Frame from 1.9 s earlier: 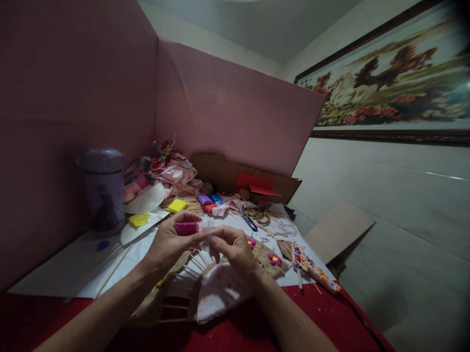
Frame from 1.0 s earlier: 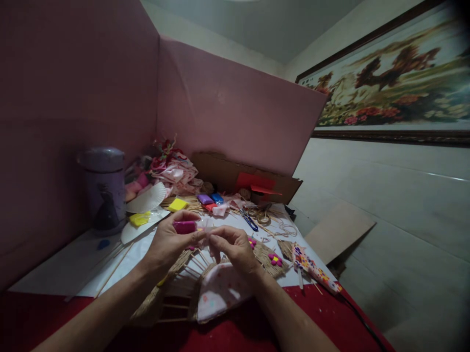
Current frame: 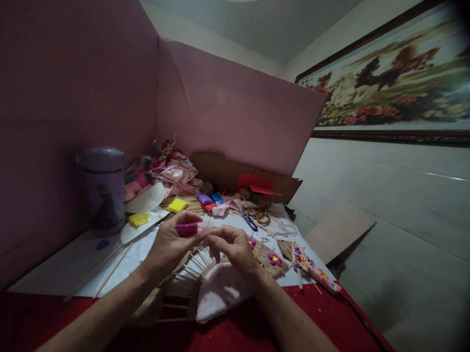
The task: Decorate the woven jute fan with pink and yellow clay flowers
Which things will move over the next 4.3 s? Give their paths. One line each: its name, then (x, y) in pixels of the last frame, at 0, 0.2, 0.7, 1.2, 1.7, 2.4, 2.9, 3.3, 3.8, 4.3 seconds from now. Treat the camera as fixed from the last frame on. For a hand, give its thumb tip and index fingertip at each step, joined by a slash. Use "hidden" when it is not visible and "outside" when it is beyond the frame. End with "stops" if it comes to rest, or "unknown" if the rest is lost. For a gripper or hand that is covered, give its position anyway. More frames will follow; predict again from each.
magenta clay in clear plastic wrapper: (188, 230) (189, 231) (190, 226) (217, 224) (219, 227) (215, 225) (212, 224) (202, 224) (207, 227) (200, 225)
left hand: (211, 236)/(201, 223) (210, 234)/(204, 226) (205, 228)/(195, 212) (209, 240)/(213, 239) (205, 231)/(204, 241) (206, 239)/(203, 247) (206, 240)/(202, 250) (205, 239)/(202, 250) (198, 239)/(196, 245) (204, 239)/(200, 248)
right hand: (209, 237)/(207, 242) (209, 238)/(207, 243) (212, 236)/(215, 242) (212, 242)/(210, 245) (219, 236)/(216, 239) (214, 242)/(210, 245) (211, 243)/(209, 247) (210, 236)/(205, 244) (217, 238)/(214, 244) (207, 245)/(197, 231)

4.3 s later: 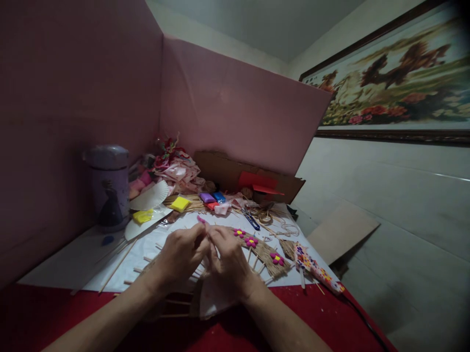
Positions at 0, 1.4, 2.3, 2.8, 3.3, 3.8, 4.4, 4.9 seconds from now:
magenta clay in clear plastic wrapper: (203, 223) (201, 231) (204, 216) (203, 221) (210, 217) (207, 227) stops
left hand: (207, 237)/(203, 245) (199, 217)/(195, 224) (202, 223)/(198, 224) (207, 243)/(206, 249) (204, 229)/(203, 234) (200, 218)/(201, 220) (199, 215)/(197, 222) (204, 220)/(203, 224)
right hand: (210, 243)/(200, 228) (224, 243)/(209, 221) (213, 239)/(207, 217) (210, 247)/(199, 228) (218, 239)/(209, 215) (220, 239)/(209, 231) (224, 240)/(214, 234) (223, 239)/(212, 230)

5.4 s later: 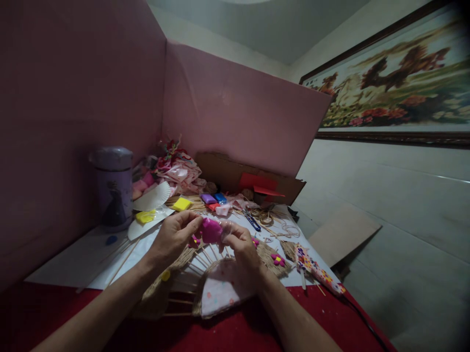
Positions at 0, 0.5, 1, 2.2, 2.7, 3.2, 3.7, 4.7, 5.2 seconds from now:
right hand: (225, 240)/(216, 237) (224, 242)/(214, 236) (224, 244)/(214, 239) (226, 244)/(213, 238) (226, 248)/(208, 235) (222, 252)/(202, 230) (220, 254)/(201, 230) (224, 253)/(203, 235) (223, 255)/(205, 243)

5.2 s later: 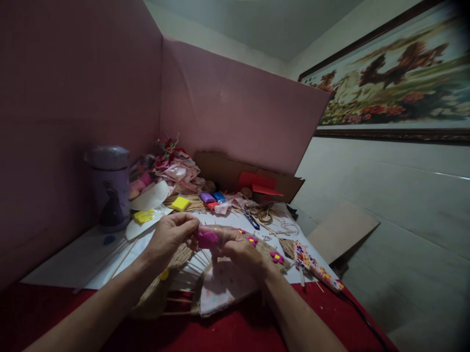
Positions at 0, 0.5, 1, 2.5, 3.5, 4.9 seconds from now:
magenta clay in clear plastic wrapper: (208, 238) (207, 238) (211, 236) (201, 236) (202, 235) (201, 217)
left hand: (203, 222)/(200, 230) (202, 222)/(199, 230) (200, 219)/(198, 226) (199, 221)/(198, 227) (198, 220)/(195, 229) (201, 222)/(203, 217)
right hand: (222, 253)/(203, 242) (222, 258)/(202, 242) (217, 248)/(206, 236) (211, 252)/(201, 235) (211, 247)/(203, 234) (222, 223)/(215, 228)

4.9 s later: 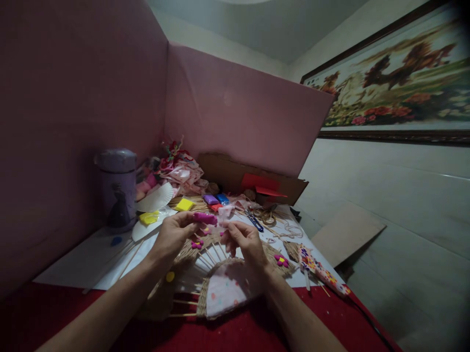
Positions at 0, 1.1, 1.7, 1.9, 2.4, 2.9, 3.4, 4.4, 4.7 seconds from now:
magenta clay in clear plastic wrapper: (206, 219) (210, 227) (209, 224) (206, 219) (209, 229) (212, 230) (222, 235) (215, 226) (215, 225)
left hand: (207, 224)/(209, 219) (212, 230)/(211, 225) (209, 231)/(203, 244) (208, 233)/(202, 244) (208, 231)/(206, 243) (209, 231)/(206, 243) (216, 242)/(214, 252) (208, 221)/(207, 228) (209, 220)/(206, 227)
right hand: (227, 225)/(220, 230) (219, 236)/(218, 227) (214, 243)/(207, 224) (214, 242)/(208, 223) (209, 245)/(206, 235) (217, 246)/(208, 229) (215, 243)/(211, 236) (221, 233)/(220, 227) (221, 235)/(221, 223)

